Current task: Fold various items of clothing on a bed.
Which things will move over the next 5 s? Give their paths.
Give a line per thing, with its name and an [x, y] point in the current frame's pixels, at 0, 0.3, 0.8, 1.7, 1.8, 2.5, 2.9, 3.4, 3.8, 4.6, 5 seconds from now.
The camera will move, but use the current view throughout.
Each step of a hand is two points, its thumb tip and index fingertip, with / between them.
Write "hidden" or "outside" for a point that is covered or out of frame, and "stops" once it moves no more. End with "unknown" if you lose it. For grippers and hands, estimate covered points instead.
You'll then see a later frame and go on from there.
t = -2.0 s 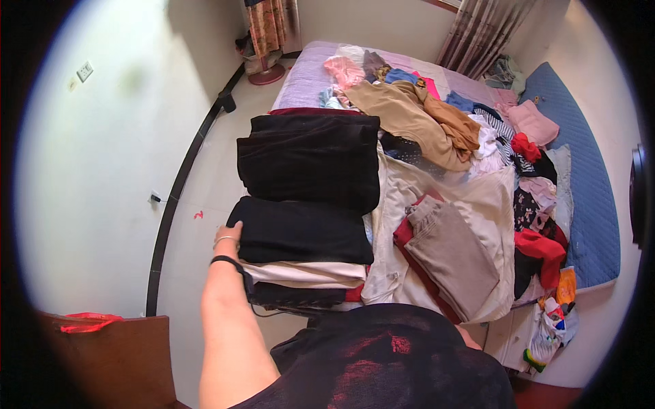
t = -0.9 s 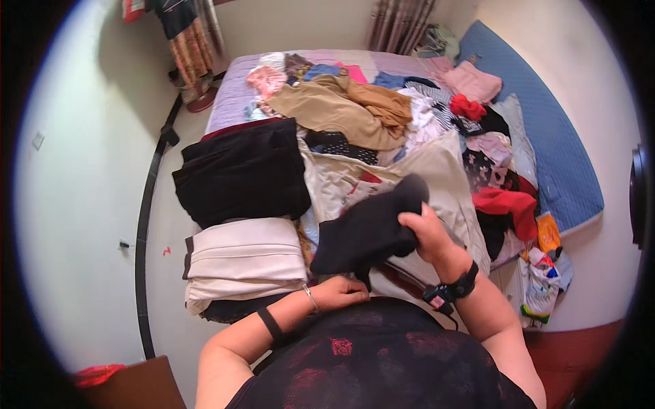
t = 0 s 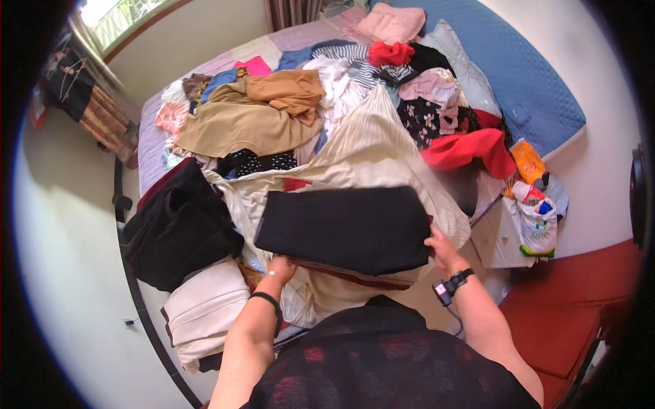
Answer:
long folded black trousers: [346, 229] [345, 233] [364, 230] [338, 235] [338, 235] [338, 235] [338, 235] [338, 235] [338, 235] hidden hidden
cream trousers with brown trim: [207, 309] [207, 309] [207, 309] [207, 309] [207, 309] [195, 323] [190, 333] [186, 316] [264, 286] [353, 234] [354, 235]
left hand: [296, 259]/[290, 244] [282, 248]/[283, 251] [299, 247]/[284, 245] [321, 268]/[311, 248] [307, 286]/[296, 266] [229, 325]/[224, 318] [230, 361]/[216, 355] [200, 326]/[203, 318] [233, 292]/[240, 284] [290, 270]/[301, 269] [284, 240]/[294, 247]
right hand: [426, 240]/[419, 223] [411, 246]/[415, 243] [419, 248]/[422, 238] [392, 262]/[393, 238] [391, 267]/[393, 241] [263, 311]/[266, 303] [194, 319]/[189, 310] [141, 388]/[127, 367] [263, 334]/[244, 304] [417, 253]/[416, 244] [413, 246]/[414, 238]

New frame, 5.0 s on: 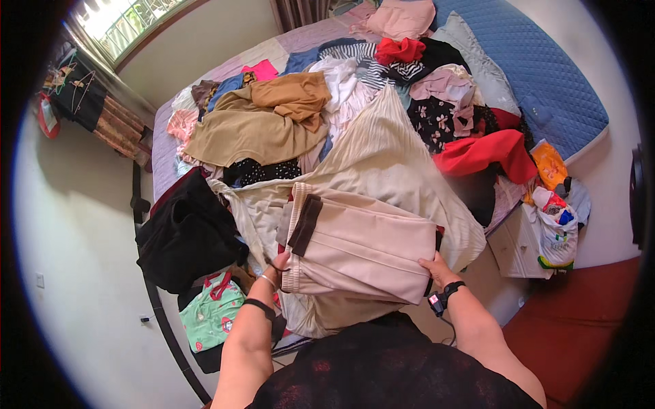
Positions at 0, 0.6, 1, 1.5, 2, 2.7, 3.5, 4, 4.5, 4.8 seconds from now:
mint green garment with red trim: [212, 312] [212, 312] [212, 312] [212, 312] [212, 312] [212, 312] [221, 308] [229, 302] [411, 265] [500, 109]
left hand: [286, 250]/[298, 257] [297, 249]/[297, 234] [270, 247]/[268, 242] [314, 243]/[302, 236] [328, 258]/[317, 236] [322, 281]/[311, 257] [226, 320]/[216, 321] [221, 314]/[216, 305] [400, 327]/[413, 303] [333, 333]/[329, 317]
right hand: [419, 261]/[422, 251] [434, 260]/[438, 240] [418, 272]/[430, 247] [397, 285]/[398, 259] [391, 284]/[390, 257] [396, 284]/[395, 250] [340, 312]/[333, 293] [363, 336]/[362, 317] [434, 263]/[426, 254] [535, 147]/[527, 132]

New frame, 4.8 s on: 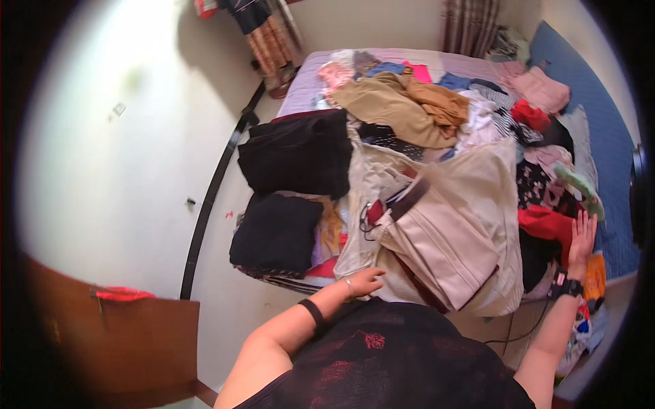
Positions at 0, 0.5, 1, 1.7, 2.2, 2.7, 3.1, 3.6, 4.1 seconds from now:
square folded plain black garment: [276, 233] [276, 233] [279, 232] [270, 221] [281, 215] [293, 214] [264, 214] [272, 229] [274, 232]
left hand: [382, 285]/[385, 272] [248, 257]/[236, 264] [247, 248]/[237, 248] [300, 238]/[293, 223] [278, 239]/[264, 214] [277, 222]/[281, 206] [226, 187]/[224, 177] [250, 261]/[242, 252] [294, 266]/[310, 275]
right hand: [592, 221]/[590, 210] [421, 246]/[421, 244] [390, 253]/[393, 250] [290, 232]/[302, 233] [298, 234]/[297, 224] [298, 230]/[298, 220] [249, 245]/[253, 228] [313, 231]/[316, 232] [307, 213]/[312, 219]

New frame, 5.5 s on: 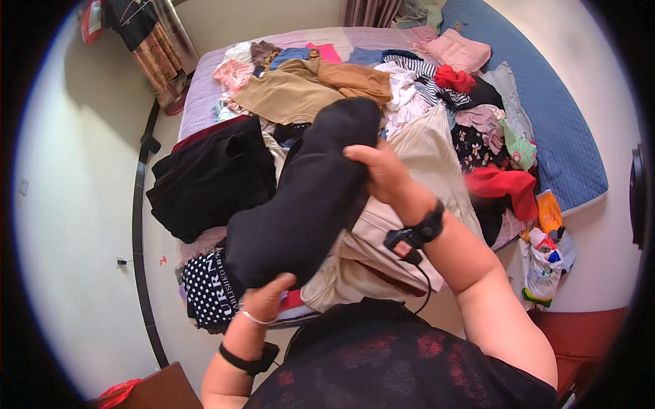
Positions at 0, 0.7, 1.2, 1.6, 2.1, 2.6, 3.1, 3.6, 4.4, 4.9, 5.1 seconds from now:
square folded plain black garment: [305, 199] [378, 214] [374, 210] stops
black garment with white squares and lettering: [213, 288] [213, 288] [213, 288] [213, 288] [221, 287] [266, 283] [336, 278] [461, 260] [429, 248] [443, 242] [453, 238]
left hand: [291, 279]/[286, 254] [372, 272]/[363, 267] [317, 285]/[310, 277] [216, 311]/[207, 308] [211, 306]/[208, 303] [251, 306]/[247, 280] [304, 313]/[315, 279] [438, 288]/[438, 262] [404, 264]/[390, 251] [414, 262]/[412, 238] [431, 256]/[423, 233]
right hand: [349, 152]/[338, 136] [429, 212]/[430, 205] [386, 256]/[387, 228] [380, 253]/[383, 223] [362, 257]/[363, 228] [281, 246]/[278, 249] [357, 249]/[332, 255] [493, 242]/[475, 233] [452, 248]/[452, 246] [462, 241]/[464, 239] [433, 265]/[432, 255]

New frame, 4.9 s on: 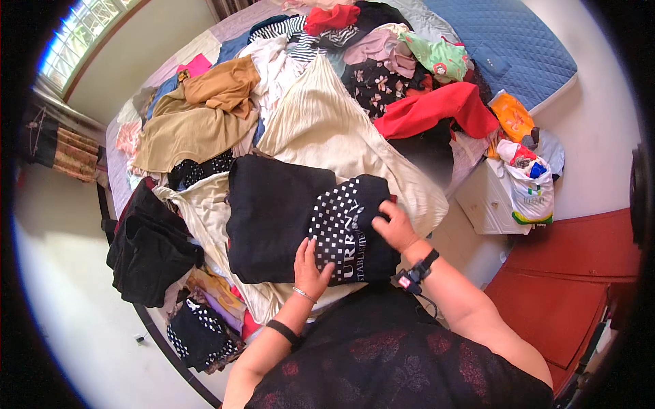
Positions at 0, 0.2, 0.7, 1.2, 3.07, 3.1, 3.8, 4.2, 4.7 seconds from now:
black garment with white squares and lettering: [353, 229] [359, 224] [337, 232] [351, 219] stops
black garment with white hearts: [201, 333] [201, 333] [201, 333] [201, 333] [201, 333] [201, 333] [211, 325] [207, 325] [168, 350]
left hand: [328, 263]/[311, 241] [338, 255]/[321, 230] [286, 214]/[289, 197] [372, 254]/[367, 226] [282, 273]/[268, 252] [277, 282]/[263, 262] [211, 347]/[222, 352] [200, 339]/[204, 339] [152, 362]/[145, 355]
right hand: [377, 221]/[380, 216] [337, 270]/[332, 260] [351, 207]/[344, 193] [405, 176]/[396, 183] [330, 234]/[326, 211] [330, 234]/[327, 211] [335, 261]/[337, 235] [332, 267]/[332, 239] [336, 272]/[337, 246]

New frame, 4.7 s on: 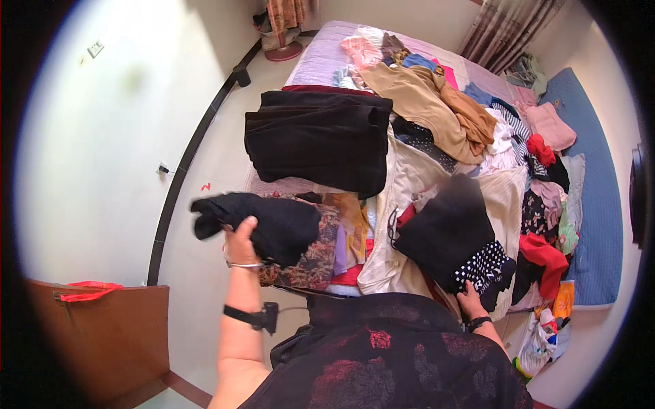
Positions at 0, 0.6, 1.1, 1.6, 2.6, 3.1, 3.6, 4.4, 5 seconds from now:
black garment with white hearts: [264, 225] [444, 223] [443, 224] [446, 225] [439, 225] stops
multicolored paisley garment: [305, 261] [305, 261] [305, 261] [305, 261] [305, 261] [305, 261] [301, 231] [310, 241] [368, 240]
left hand: [255, 222]/[246, 206] [461, 218]/[458, 197] [444, 209]/[433, 189] [440, 219]/[438, 204] [448, 260]/[454, 233] [342, 262]/[329, 235] [306, 252]/[302, 237] [313, 254]/[301, 227] [311, 225]/[326, 210]
right hand: [459, 295]/[468, 280] [468, 301]/[476, 288] [476, 299]/[478, 289] [475, 234]/[480, 233] [458, 229]/[471, 211] [457, 259]/[467, 240] [453, 292]/[457, 276] [445, 330]/[447, 322] [452, 324]/[452, 316]

